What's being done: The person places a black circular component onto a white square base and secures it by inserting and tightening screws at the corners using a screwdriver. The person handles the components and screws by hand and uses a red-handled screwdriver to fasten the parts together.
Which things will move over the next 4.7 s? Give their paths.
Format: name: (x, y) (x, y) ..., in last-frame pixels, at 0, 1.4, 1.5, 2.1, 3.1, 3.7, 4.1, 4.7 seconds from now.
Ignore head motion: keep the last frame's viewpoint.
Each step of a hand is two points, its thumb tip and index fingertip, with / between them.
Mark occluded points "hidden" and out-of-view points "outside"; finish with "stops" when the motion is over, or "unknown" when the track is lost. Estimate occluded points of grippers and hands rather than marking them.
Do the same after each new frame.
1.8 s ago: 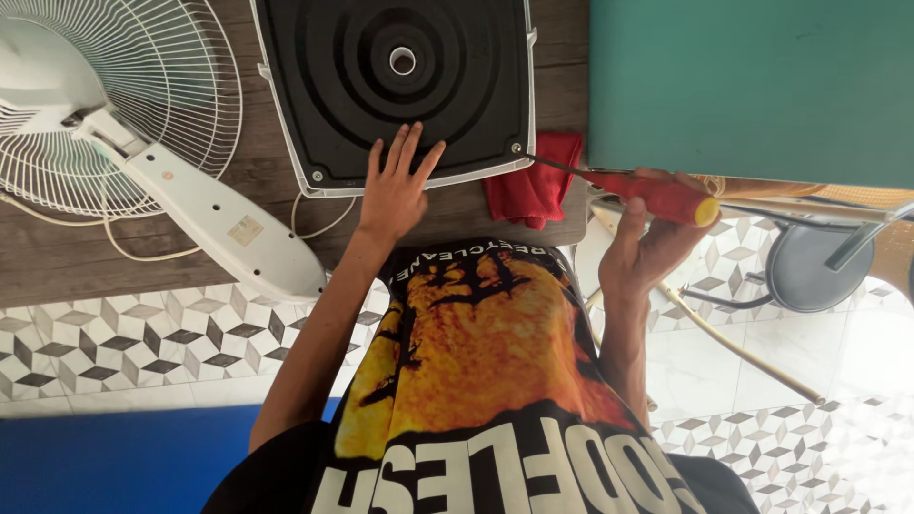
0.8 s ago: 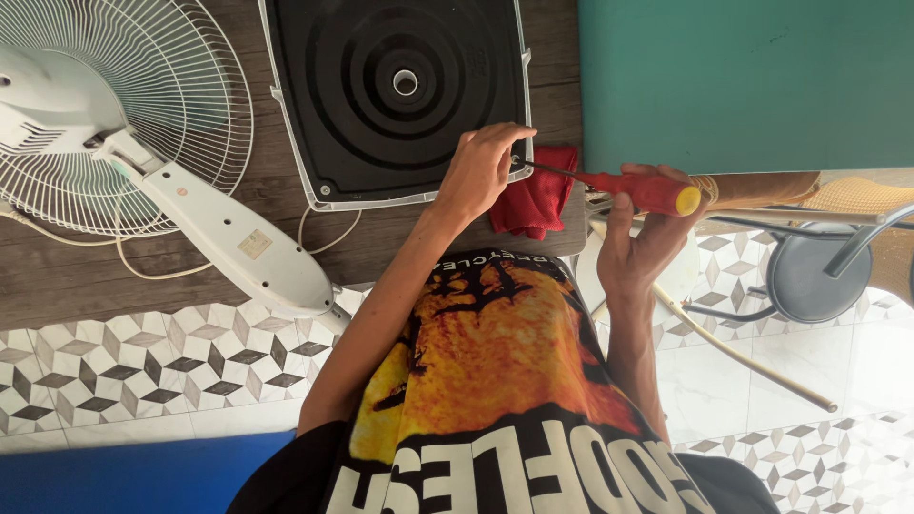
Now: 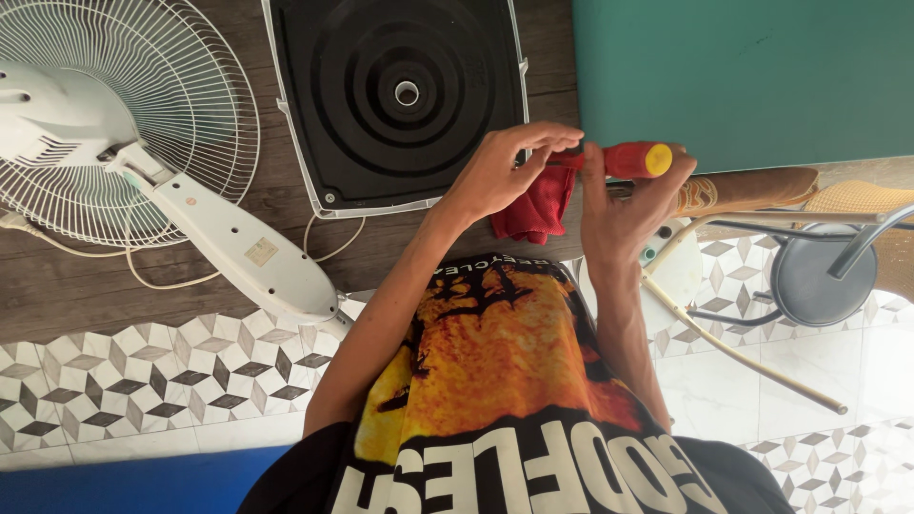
red screwdriver with yellow cap: (597, 161) (609, 149) (611, 150) (616, 159) (589, 152) (578, 138) (583, 132) (595, 133)
left hand: (554, 148)/(575, 132) (513, 163)/(514, 156) (512, 163)/(514, 156) (515, 161)/(513, 156) (514, 157)/(514, 152) (558, 164)/(563, 132) (588, 157)/(594, 121) (590, 153)/(588, 121)
right hand: (588, 145)/(653, 137) (609, 138)/(658, 137) (610, 140)/(655, 138) (618, 154)/(655, 145) (583, 157)/(607, 128) (557, 117)/(617, 131) (568, 144)/(629, 83) (586, 140)/(639, 92)

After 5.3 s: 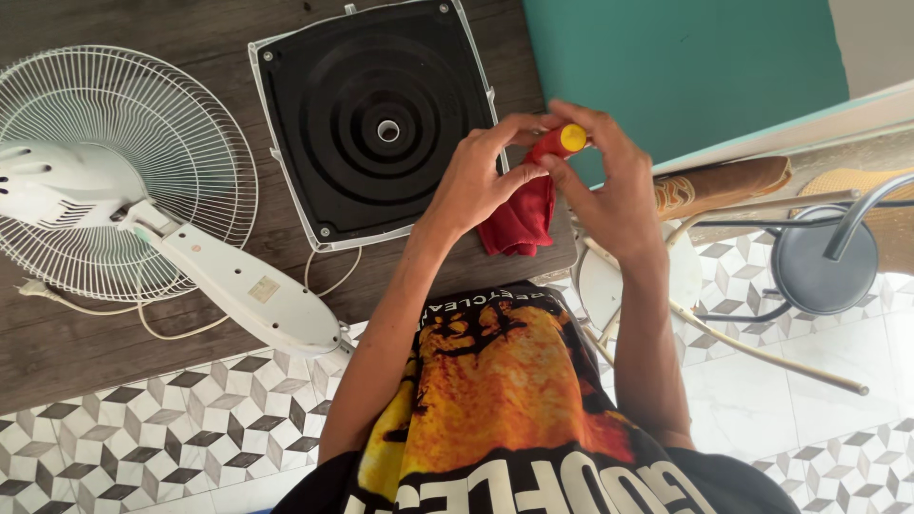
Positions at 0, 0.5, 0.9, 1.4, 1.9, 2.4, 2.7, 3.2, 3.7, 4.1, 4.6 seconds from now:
red screwdriver with yellow cap: (541, 154) (543, 152) (535, 161) (522, 149) (526, 149) (527, 147) (523, 146) (522, 150) (524, 156) (522, 151) (519, 164)
left hand: (549, 173)/(547, 126) (551, 177)/(550, 127) (548, 174)/(548, 121) (534, 166)/(526, 118) (542, 162)/(535, 110) (538, 159)/(533, 114) (540, 162)/(528, 115) (526, 194)/(508, 128) (446, 219)/(435, 176) (447, 218)/(437, 176) (442, 225)/(443, 175)
right hand: (541, 169)/(567, 122) (543, 158)/(574, 116) (537, 170)/(556, 112) (522, 163)/(537, 106) (526, 162)/(548, 103) (525, 159)/(548, 104) (521, 148)/(539, 111) (526, 153)/(541, 102) (522, 161)/(544, 120) (514, 147)/(558, 130) (519, 169)/(530, 139)

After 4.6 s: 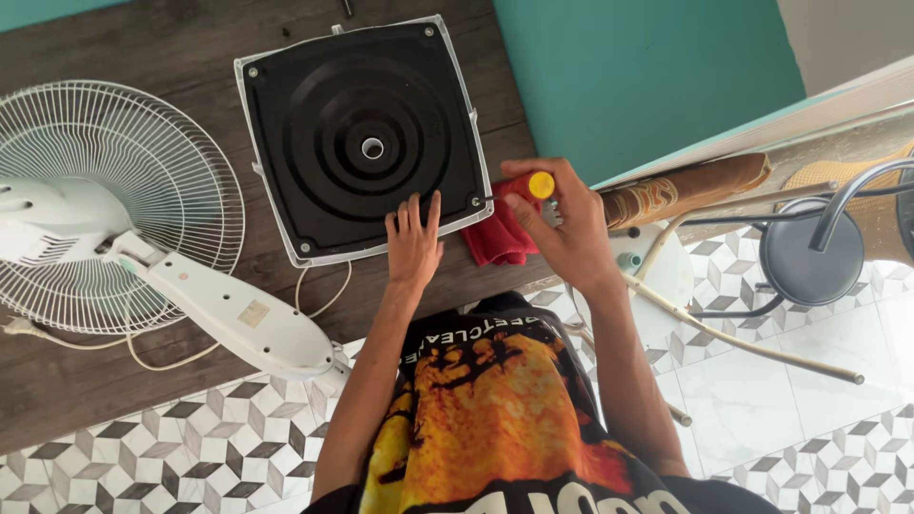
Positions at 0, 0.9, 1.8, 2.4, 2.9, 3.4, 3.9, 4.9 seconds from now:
red screwdriver with yellow cap: (511, 190) (511, 179) (539, 170) (589, 143) (540, 133) (544, 131) (532, 178) (522, 191)
left hand: (438, 243)/(436, 194) (422, 234)/(436, 189) (423, 234)/(441, 190) (396, 259)/(402, 209) (447, 252)/(412, 256) (393, 265)/(360, 253) (409, 234)/(382, 256) (426, 236)/(385, 259)
right hand: (512, 195)/(521, 165) (522, 176)/(525, 144) (549, 162)/(562, 123) (603, 130)/(616, 101) (547, 122)/(566, 90) (556, 118)/(577, 92) (543, 173)/(561, 146) (532, 192)/(549, 162)

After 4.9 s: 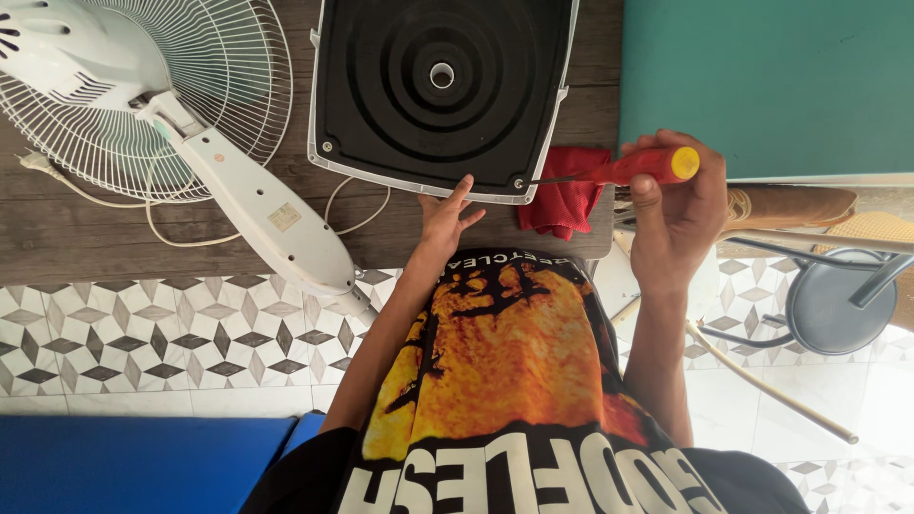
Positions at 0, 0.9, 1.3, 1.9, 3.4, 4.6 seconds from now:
red screwdriver with yellow cap: (621, 171) (607, 192) (587, 190) (565, 181) (575, 163) (570, 171)
left hand: (471, 183)/(418, 195) (470, 184)/(439, 188) (445, 194)/(430, 185) (558, 205)/(564, 157) (583, 181)/(572, 149) (581, 190)/(585, 140)
right hand: (636, 177)/(664, 145) (595, 181)/(633, 174) (593, 196)/(622, 170) (550, 152)/(606, 158) (568, 186)/(609, 133) (560, 180)/(602, 140)

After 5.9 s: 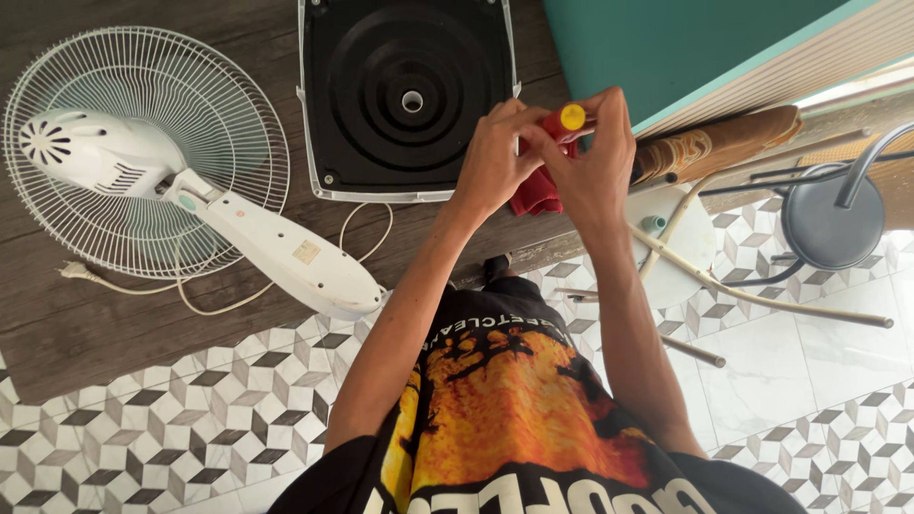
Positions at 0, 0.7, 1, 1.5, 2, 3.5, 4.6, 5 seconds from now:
red screwdriver with yellow cap: (543, 134) (538, 133) (543, 136) (533, 148) (502, 183) (594, 139) (553, 171) (554, 173)
left hand: (557, 149)/(555, 114) (545, 155)/(544, 113) (555, 158)/(553, 121) (538, 177)/(521, 126) (456, 199)/(459, 207) (484, 177)/(467, 190) (491, 195)/(447, 203) (492, 196)/(445, 201)
right hand: (525, 126)/(574, 105) (540, 145)/(560, 92) (538, 129)/(586, 111) (535, 155)/(556, 115) (497, 182)/(550, 165) (606, 143)/(640, 115) (560, 175)/(593, 143) (561, 179)/(593, 147)

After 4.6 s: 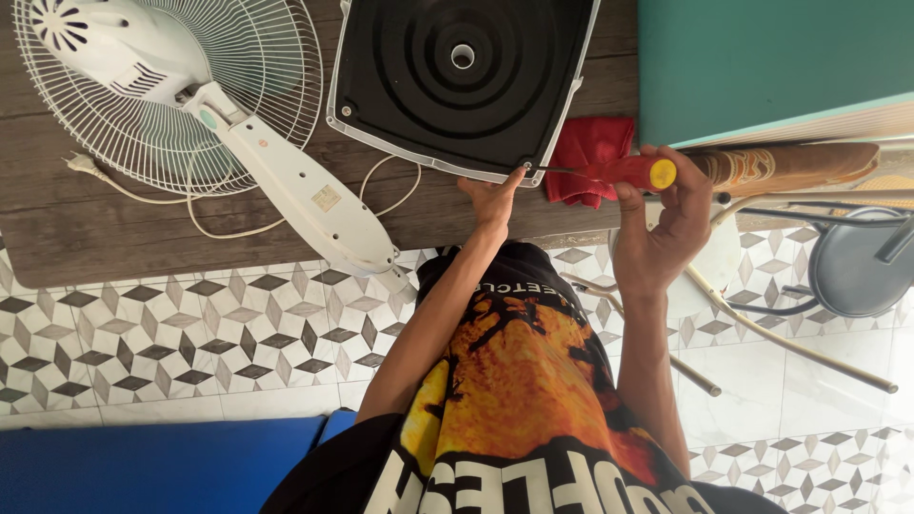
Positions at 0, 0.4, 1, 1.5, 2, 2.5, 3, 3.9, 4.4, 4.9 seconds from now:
red screwdriver with yellow cap: (608, 173) (609, 176) (597, 180) (611, 181) (592, 155) (600, 164) (605, 170) (606, 167) (598, 169) (595, 175)
left hand: (524, 170)/(475, 167) (524, 171)/(473, 165) (526, 169)/(475, 168) (524, 171)/(471, 171) (525, 165)/(473, 170) (527, 166)/(471, 172) (526, 165)/(463, 180) (525, 167)/(460, 182) (525, 163)/(476, 167) (524, 164)/(471, 173)
right hand: (616, 180)/(663, 151) (615, 185)/(662, 156) (602, 193)/(640, 157) (610, 174)/(655, 156) (595, 157)/(616, 128) (608, 160)/(629, 138) (613, 163)/(635, 144) (609, 161)/(638, 144) (600, 167)/(630, 148) (590, 173)/(621, 150)

